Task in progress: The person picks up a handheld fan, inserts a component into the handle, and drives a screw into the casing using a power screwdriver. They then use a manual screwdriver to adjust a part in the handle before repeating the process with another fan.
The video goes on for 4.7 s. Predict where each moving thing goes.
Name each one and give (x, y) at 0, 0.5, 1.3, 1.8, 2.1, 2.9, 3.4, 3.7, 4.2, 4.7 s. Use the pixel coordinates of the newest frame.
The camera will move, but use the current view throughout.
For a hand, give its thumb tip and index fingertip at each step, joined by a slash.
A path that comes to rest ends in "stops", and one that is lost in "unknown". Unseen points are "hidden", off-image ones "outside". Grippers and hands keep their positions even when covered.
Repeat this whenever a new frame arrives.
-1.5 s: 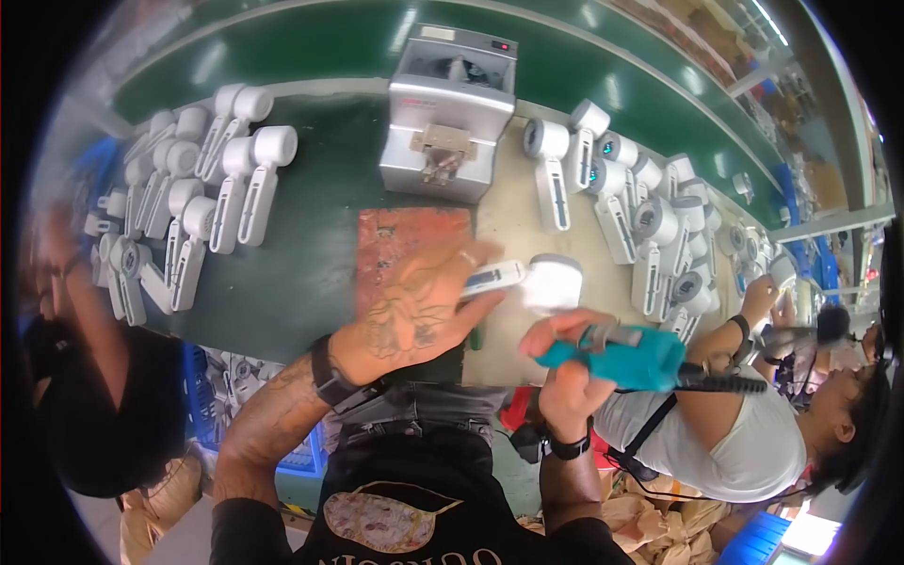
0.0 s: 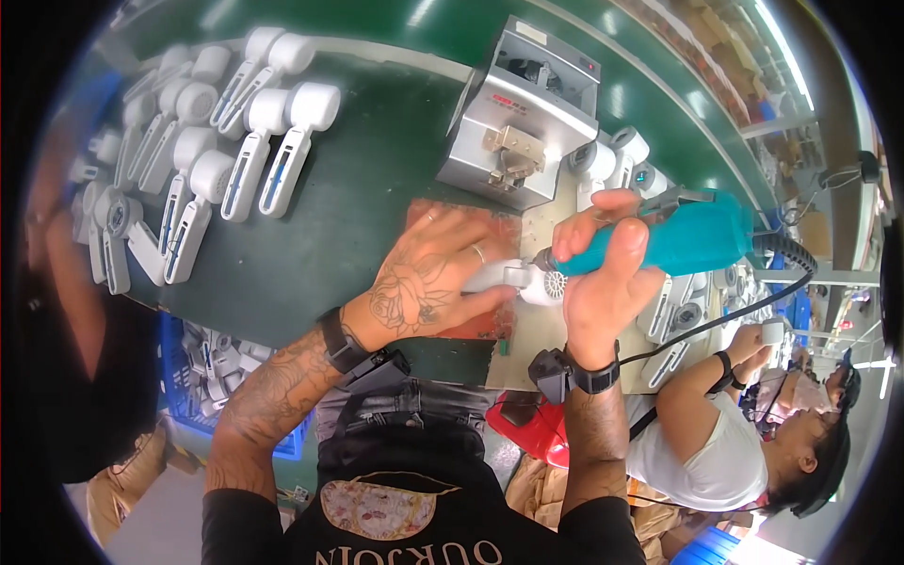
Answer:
teal power screwdriver: (664, 243) (644, 238) (636, 159) (648, 287) (650, 275) (664, 399) (660, 441) (660, 425) (710, 303) (619, 118)
white handheld fan: (514, 278) (509, 280) (507, 272) (506, 276) (509, 270) (114, 126) stops
white handheld fan: (590, 172) (590, 172) (590, 172) (590, 172) (590, 172) (590, 172) (589, 179) (606, 250) (520, 287) (493, 277)
left hand: (504, 292)/(509, 259) (506, 291)/(500, 256) (495, 282)/(499, 250) (493, 288)/(503, 253) (501, 278)/(514, 242) (234, 121)/(213, 82) (594, 197)/(590, 192) (590, 271)/(588, 241) (498, 300)/(500, 267) (502, 301)/(509, 252)
right hand: (636, 223)/(596, 199) (607, 226)/(574, 224) (596, 135)/(562, 140) (618, 281)/(589, 253) (608, 269)/(582, 252) (650, 418)/(626, 352) (638, 463)/(612, 402) (626, 447)/(616, 382) (700, 304)/(640, 229) (572, 97)/(550, 103)

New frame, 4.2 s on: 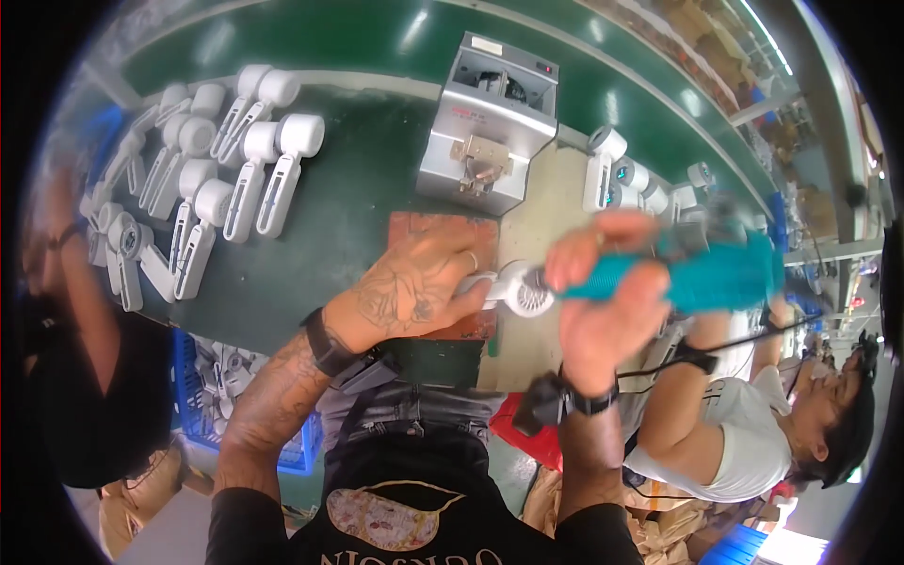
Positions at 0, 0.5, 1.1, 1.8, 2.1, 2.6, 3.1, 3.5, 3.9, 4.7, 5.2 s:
teal power screwdriver: (678, 277) (569, 110) (622, 221) (601, 182) (570, 113) (629, 259) (606, 241) (677, 352) (646, 377) (621, 380) (651, 403)
white handheld fan: (501, 288) (474, 280) (496, 278) (494, 274) (476, 278) (497, 274) (486, 265) (505, 310) (185, 146) (128, 158) (128, 158)
left hand: (481, 302)/(482, 270) (485, 303)/(488, 255) (479, 299)/(487, 259) (482, 293)/(484, 252) (485, 297)/(488, 250) (480, 288)/(492, 247) (476, 283)/(485, 243) (470, 322)/(482, 294) (186, 194)/(169, 165) (153, 164)/(141, 138) (605, 295)/(572, 274)
right hand: (661, 277)/(600, 213) (519, 98)/(505, 107) (579, 216)/(549, 194) (545, 164)/(519, 175) (523, 97)/(507, 103) (590, 256)/(562, 224) (562, 245)/(544, 234) (678, 347)/(638, 303) (642, 394)/(595, 345) (594, 388)/(566, 349) (624, 424)/(607, 362)

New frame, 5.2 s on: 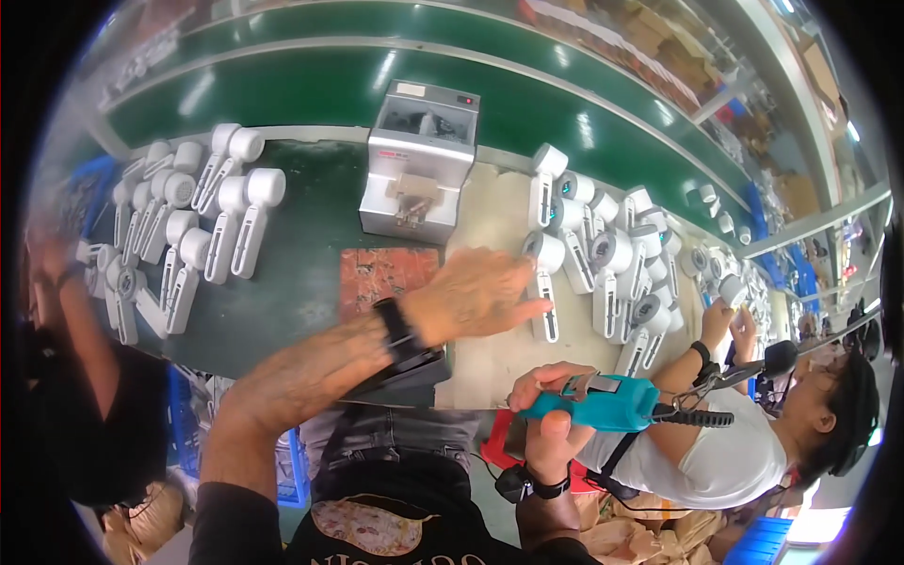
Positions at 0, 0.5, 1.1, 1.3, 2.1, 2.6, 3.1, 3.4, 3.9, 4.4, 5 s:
teal power screwdriver: (593, 404) (594, 393) (523, 355) (523, 312) (477, 172) (468, 238) (473, 208) (466, 139) (485, 262) (496, 263) (567, 410)
white handheld fan: (544, 278) (525, 291) (437, 318) (439, 323) (431, 306) (429, 311) (432, 306) (416, 308) (429, 307) (426, 303) (391, 293)
left hand: (547, 306)/(515, 291) (513, 299)/(502, 278) (414, 322)/(419, 290) (427, 327)/(433, 289) (423, 323)/(422, 286) (427, 330)/(424, 292) (424, 324)/(421, 288) (418, 320)/(421, 290) (420, 318)/(424, 287) (417, 321)/(429, 274) (374, 313)/(371, 277)
right hand: (557, 427)/(548, 370) (560, 422)/(553, 362) (534, 380)/(511, 326) (514, 327)/(497, 282) (442, 168)/(437, 172) (450, 248)/(454, 236) (453, 204)/(447, 211) (431, 131)/(421, 145) (485, 263)/(473, 238) (466, 286)/(467, 281) (585, 408)/(543, 348)

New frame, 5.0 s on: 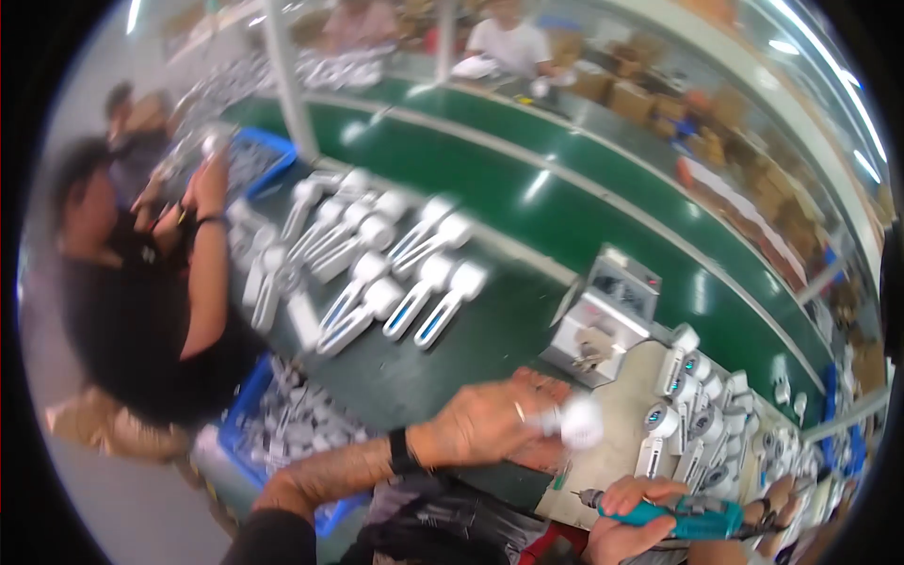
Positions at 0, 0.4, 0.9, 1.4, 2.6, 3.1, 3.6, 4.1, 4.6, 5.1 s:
teal power screwdriver: (678, 517) (651, 527) (668, 539) (666, 528) (645, 407) stops
white handheld fan: (559, 420) (290, 222) (323, 220) (323, 220) (323, 220) (323, 220) hidden hidden hidden hidden
white handheld fan: (657, 438) (657, 438) (657, 438) (643, 441) (555, 447) (550, 458) (534, 461) (548, 501) (638, 559) (753, 472)
left hand: (537, 428)/(548, 402) (316, 249)/(306, 225) (652, 460)/(639, 438) (635, 452)/(629, 434) (538, 455)/(562, 454) (533, 454)/(560, 459) (535, 467)/(553, 463) (534, 518)/(549, 506) (548, 511)/(564, 504) (547, 444)/(551, 435)
right hand: (672, 527)/(655, 486) (633, 528)/(625, 496) (622, 557)/(619, 519) (623, 536)/(623, 506) (543, 490)/(576, 454) (537, 501)/(574, 471) (545, 512)/(575, 493) (540, 520)/(579, 499) outside/(658, 550) (767, 461)/(760, 460)

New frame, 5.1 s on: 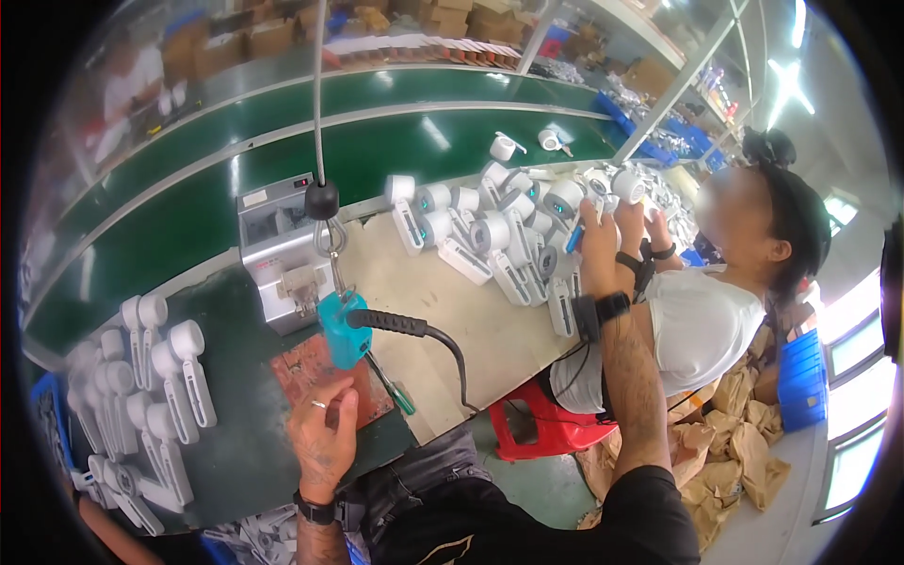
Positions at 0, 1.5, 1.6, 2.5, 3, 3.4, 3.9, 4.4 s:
teal power screwdriver: (343, 329) (343, 329) (343, 329) (541, 355) (482, 348) (384, 351) (376, 353) (372, 352)
white handheld fan: hidden hidden hidden (427, 306) (391, 372) (374, 392) stops
left hand: (349, 394)/(345, 384) (353, 400)/(338, 377) (348, 401)/(323, 370) (442, 316)/(419, 319) (383, 389)/(372, 371) (375, 404)/(358, 378) stops
right hand: (585, 205)/(578, 209) (606, 320)/(598, 295) (447, 457)/(442, 434) (504, 376)/(503, 336) (469, 367)/(454, 351) (404, 370)/(370, 325) (398, 358)/(358, 325) (383, 370)/(358, 323)

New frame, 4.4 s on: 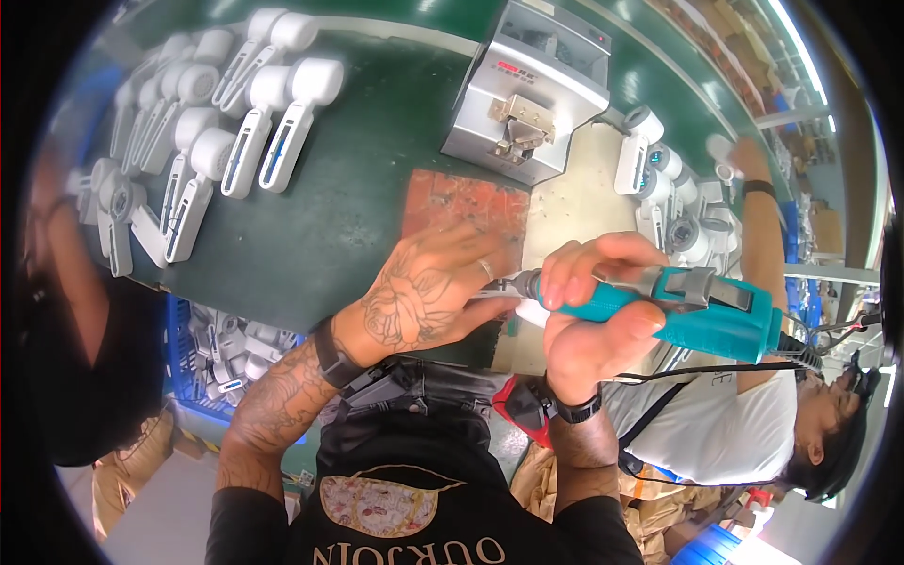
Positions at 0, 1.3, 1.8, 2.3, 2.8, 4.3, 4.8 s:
teal power screwdriver: (664, 307) (679, 302) (644, 78) (679, 178) (649, 186) (658, 252) (695, 324)
white handheld fan: (508, 291) (511, 285) (509, 250) (522, 251) (514, 251) (512, 253) (535, 304)
left hand: (502, 306)/(507, 267) (499, 302)/(505, 265) (500, 276)/(509, 229) (502, 272)/(509, 227) (503, 274)/(501, 232) (492, 265)/(497, 231) (490, 302)/(517, 272)
right hand: (651, 333)/(604, 231) (674, 324)/(602, 240) (608, 53)/(574, 61) (643, 144)/(593, 130) (608, 178)/(570, 179) (616, 247)/(584, 220) (677, 305)/(630, 275)

